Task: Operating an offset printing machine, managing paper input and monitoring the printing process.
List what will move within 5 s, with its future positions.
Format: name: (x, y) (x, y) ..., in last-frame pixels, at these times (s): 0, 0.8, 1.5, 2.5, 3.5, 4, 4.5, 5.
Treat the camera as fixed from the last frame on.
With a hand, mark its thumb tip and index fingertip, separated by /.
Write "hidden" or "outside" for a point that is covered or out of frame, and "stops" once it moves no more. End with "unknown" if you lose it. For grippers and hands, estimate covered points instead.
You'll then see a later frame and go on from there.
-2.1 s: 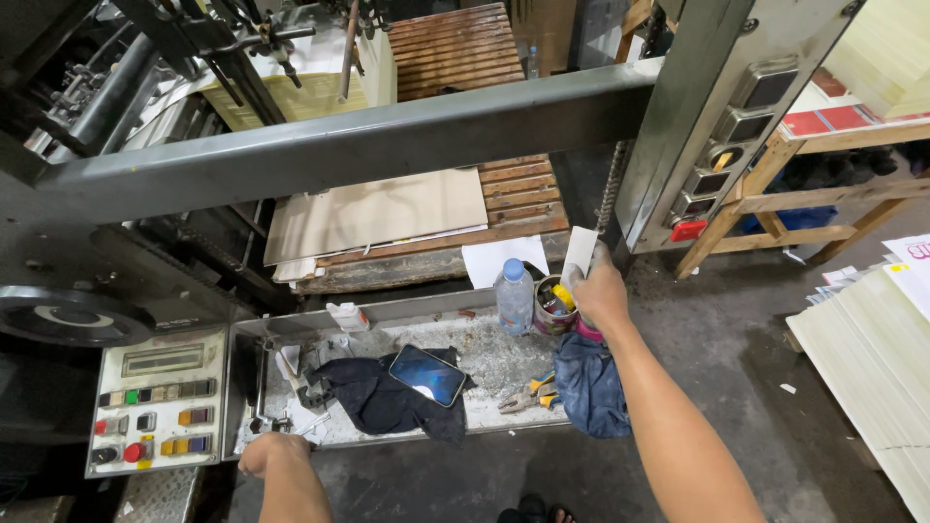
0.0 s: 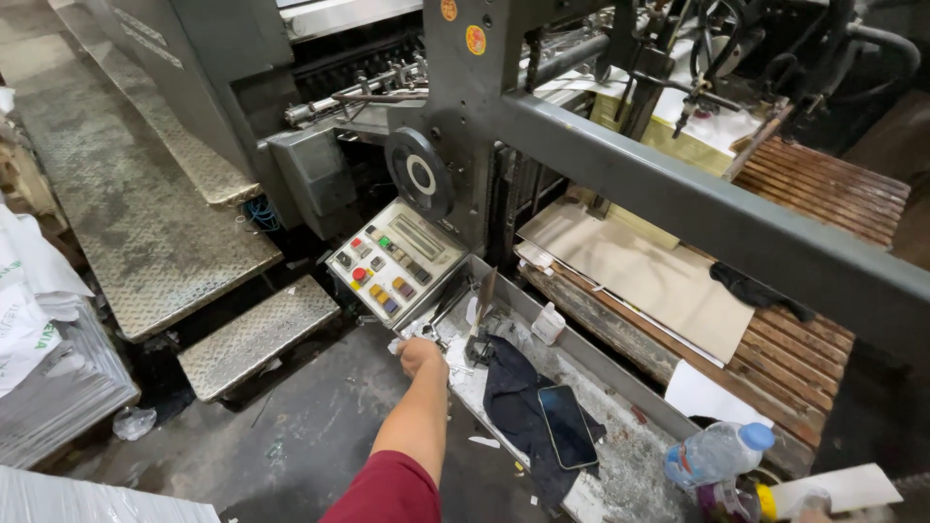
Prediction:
right hand: (832, 489)/(857, 473) (826, 511)/(858, 509) (821, 505)/(854, 508) (823, 503)/(857, 505) stops

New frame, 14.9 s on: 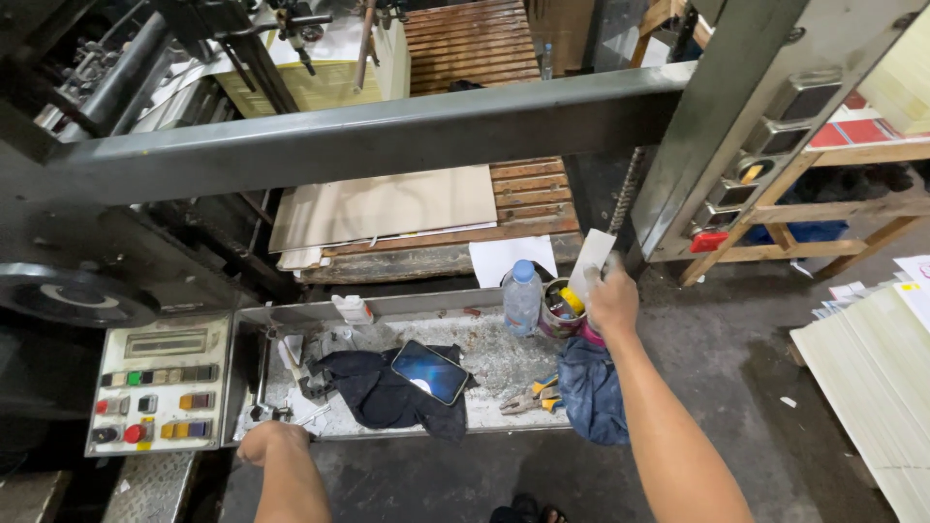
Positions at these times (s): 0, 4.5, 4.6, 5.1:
left hand: (247, 451)/(263, 438) outside outside outside
right hand: (590, 263)/(599, 263) outside outside outside

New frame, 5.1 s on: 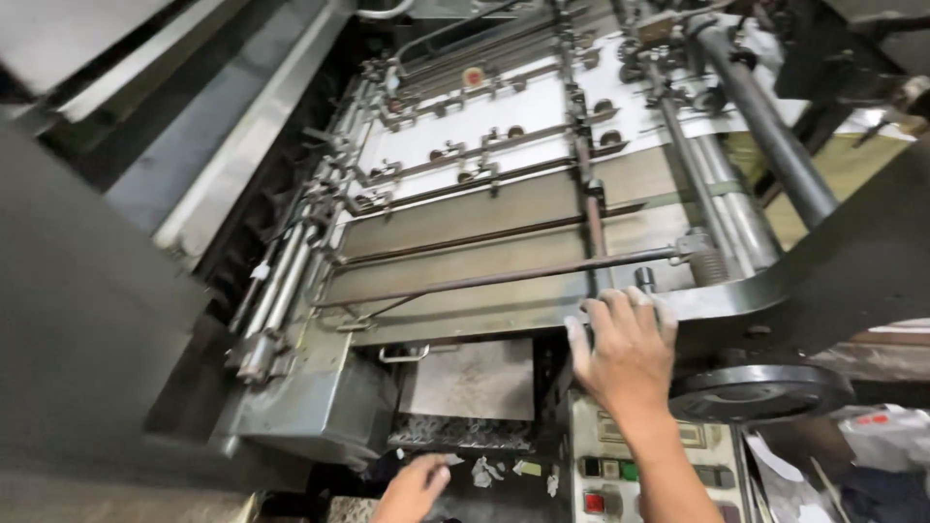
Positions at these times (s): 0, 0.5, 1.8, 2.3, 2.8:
left hand: (431, 458)/(431, 447) (438, 415)/(436, 398) unknown
right hand: (578, 321)/(593, 304) (567, 256)/(597, 248) unknown

